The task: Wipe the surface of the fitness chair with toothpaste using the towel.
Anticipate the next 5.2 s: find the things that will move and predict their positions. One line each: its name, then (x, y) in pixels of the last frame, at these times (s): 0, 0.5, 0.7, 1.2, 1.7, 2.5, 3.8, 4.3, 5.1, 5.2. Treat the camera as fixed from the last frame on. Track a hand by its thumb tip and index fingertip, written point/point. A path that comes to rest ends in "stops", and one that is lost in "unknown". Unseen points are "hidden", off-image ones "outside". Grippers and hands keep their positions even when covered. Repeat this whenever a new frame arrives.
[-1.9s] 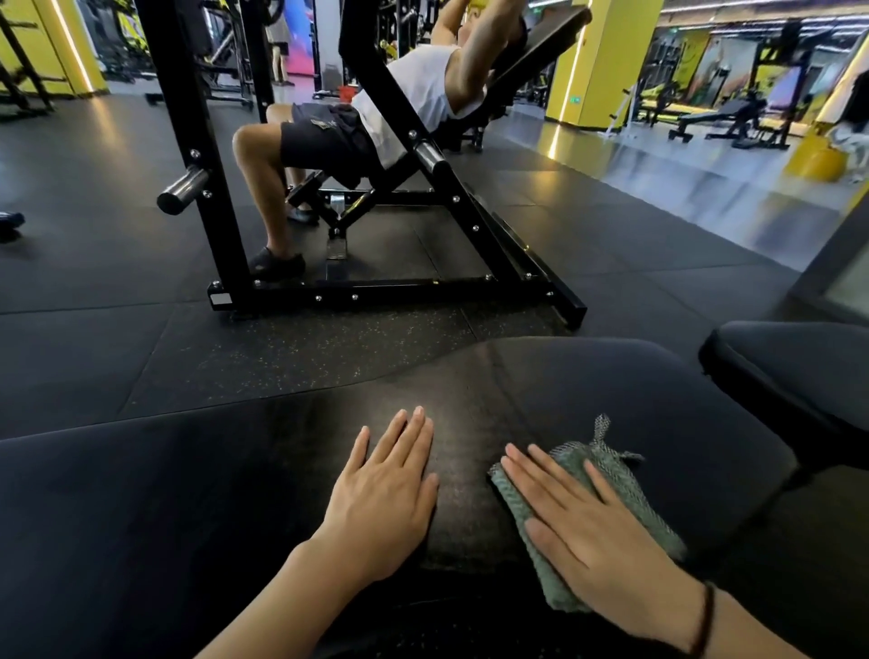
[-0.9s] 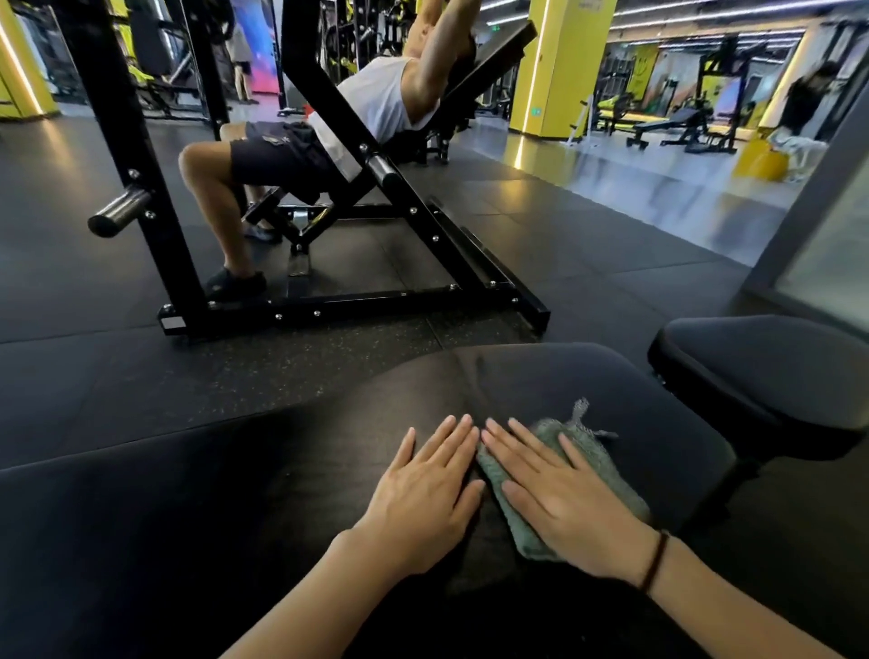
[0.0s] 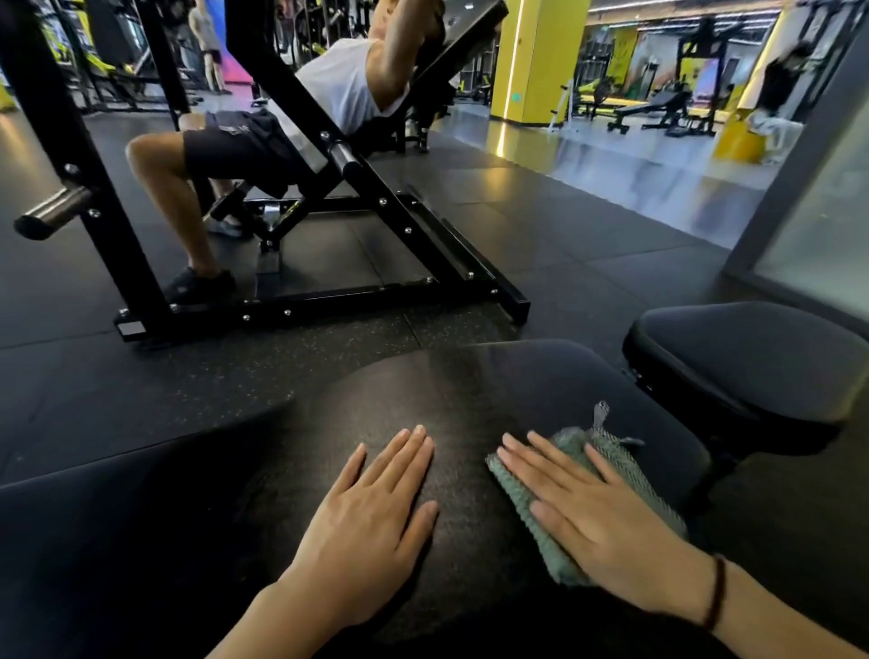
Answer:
green knitted towel: (584, 499) (552, 382) (636, 510) (563, 360) (656, 448) (652, 455) (627, 437) (619, 456) (593, 442) (569, 444)
left hand: (432, 496)/(424, 459) (436, 509)/(432, 422) (492, 489)/(479, 407) (577, 462)/(564, 396) (578, 461)/(566, 396) (580, 462)/(567, 397) (582, 464)/(565, 397) (581, 465)/(561, 395) (581, 399)/(536, 376) (579, 438)/(507, 352)
right hand: (538, 497)/(498, 445) (514, 373)/(502, 344) (631, 526)/(566, 455) (560, 345)/(551, 322) (638, 445)/(595, 394) (623, 450)/(585, 399) (602, 440)/(593, 395) (601, 466)/(586, 419) (587, 380)/(593, 380) (581, 397)/(575, 389)

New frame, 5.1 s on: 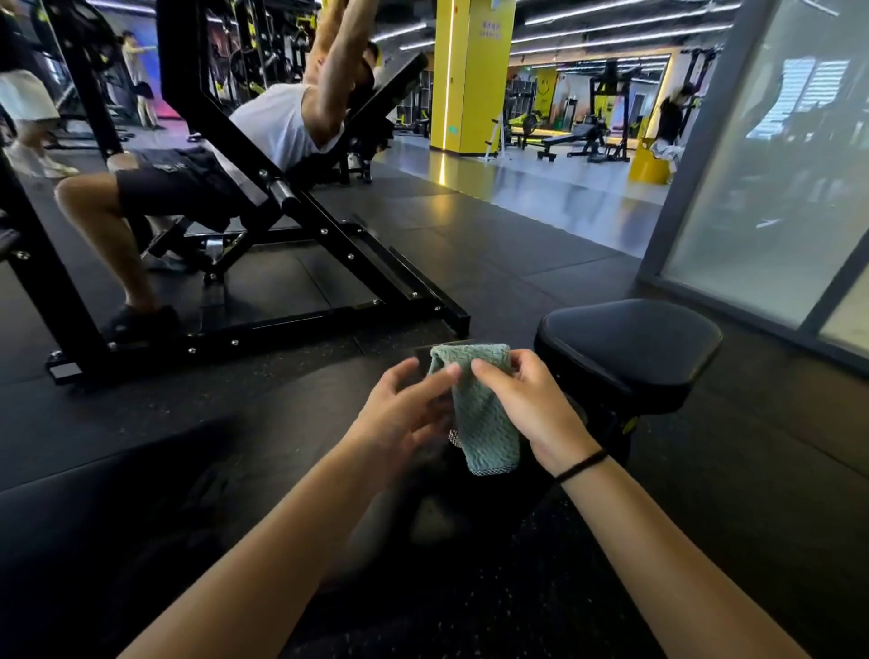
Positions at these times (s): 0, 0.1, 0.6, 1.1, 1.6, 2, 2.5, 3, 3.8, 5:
green knitted towel: (479, 406) (463, 410) (445, 405) (477, 388) (491, 457) (487, 428) (473, 349) (528, 403) (526, 406) (220, 526)
left hand: (459, 370)/(438, 363) (463, 401)/(414, 346) (426, 387)/(406, 295) (441, 333)/(444, 338) (448, 447)/(447, 430) (438, 440)/(433, 390) (443, 445)/(435, 398) (447, 444)/(438, 395) (417, 462)/(413, 411) outside
right hand: (472, 360)/(481, 362) (468, 374)/(469, 370) (465, 388)/(480, 348) (475, 358)/(491, 358) (503, 422)/(521, 394) (441, 441)/(436, 401) (437, 365)/(439, 338) (518, 424)/(500, 389) (497, 425)/(488, 389) (158, 582)/(144, 517)

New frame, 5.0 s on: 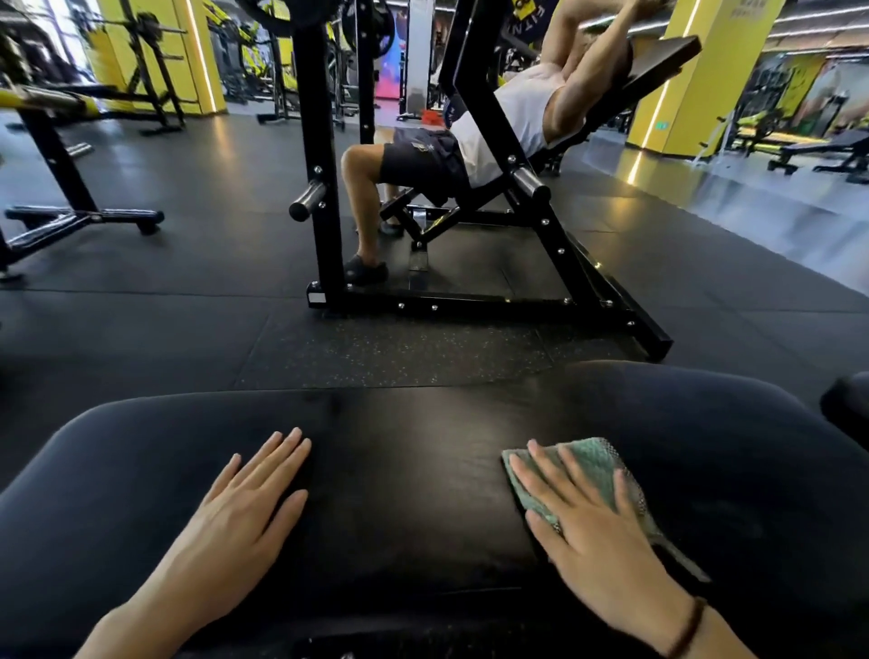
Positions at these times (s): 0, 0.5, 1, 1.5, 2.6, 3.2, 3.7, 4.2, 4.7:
green knitted towel: (581, 489) (166, 461) (87, 538) (167, 412) (447, 542) (503, 460) (553, 407) (593, 518) (546, 416)
left hand: (299, 495)/(311, 432) (70, 499)/(76, 447) outside/(25, 442) (24, 500)/(60, 441) (347, 466)/(355, 414) (398, 485)/(398, 430) (501, 500)/(494, 428) (507, 494)/(494, 425) (502, 489)/(502, 427)
right hand: (531, 515)/(503, 453) (87, 505)/(85, 450) outside (101, 433)/(106, 396) (402, 568)/(386, 512) (463, 480)/(449, 432) (519, 410)/(510, 377) (550, 558)/(524, 492) (514, 429)/(503, 393)

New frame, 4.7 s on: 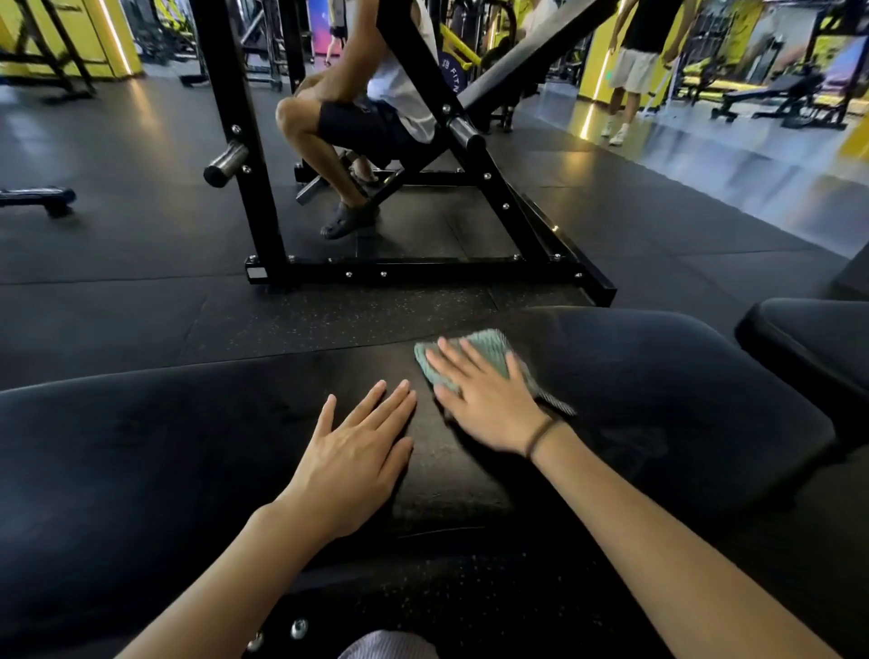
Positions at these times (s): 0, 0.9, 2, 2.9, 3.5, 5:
green knitted towel: (470, 364) (585, 362) (653, 420) (696, 333) (729, 421) (563, 426)
left hand: (410, 437)/(419, 378) (530, 420)/(526, 370) (591, 424)/(576, 367) (587, 413)/(578, 370) (595, 424)/(575, 367) (527, 395)/(542, 377)
right hand: (437, 380)/(427, 345) (554, 369)/(543, 336) (617, 440)/(592, 392) (675, 337)/(667, 313) (685, 418)/(677, 376) (507, 453)/(495, 395)

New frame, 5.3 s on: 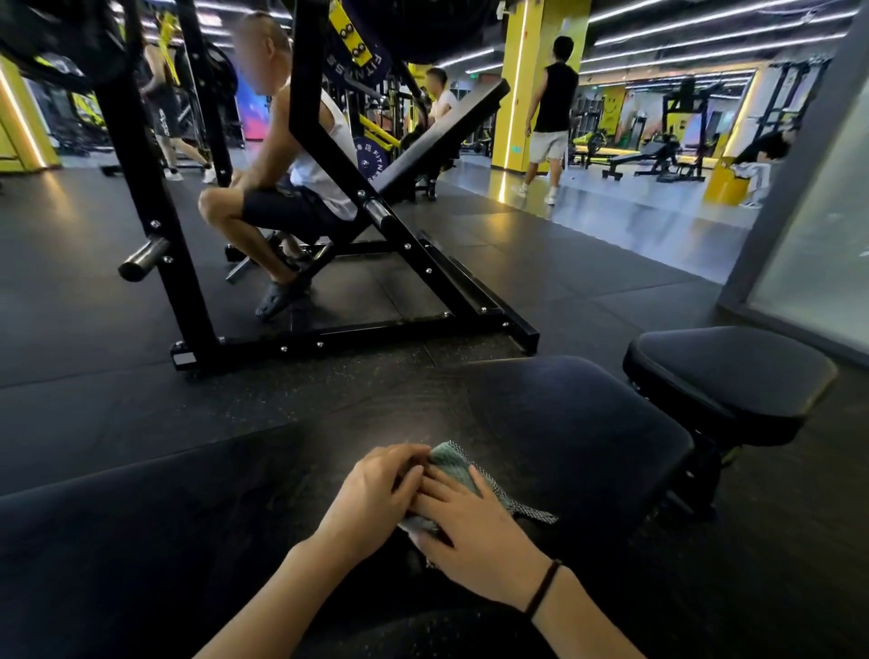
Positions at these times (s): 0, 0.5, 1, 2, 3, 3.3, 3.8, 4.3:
green knitted towel: (448, 482) (462, 448) (347, 378) outside outside outside outside outside
left hand: (422, 465)/(436, 446) (440, 444)/(435, 420) (321, 353)/(323, 362) outside outside outside outside outside
right hand: (406, 519)/(388, 484) (472, 400)/(449, 402) (356, 350)/(336, 347) outside outside outside outside outside

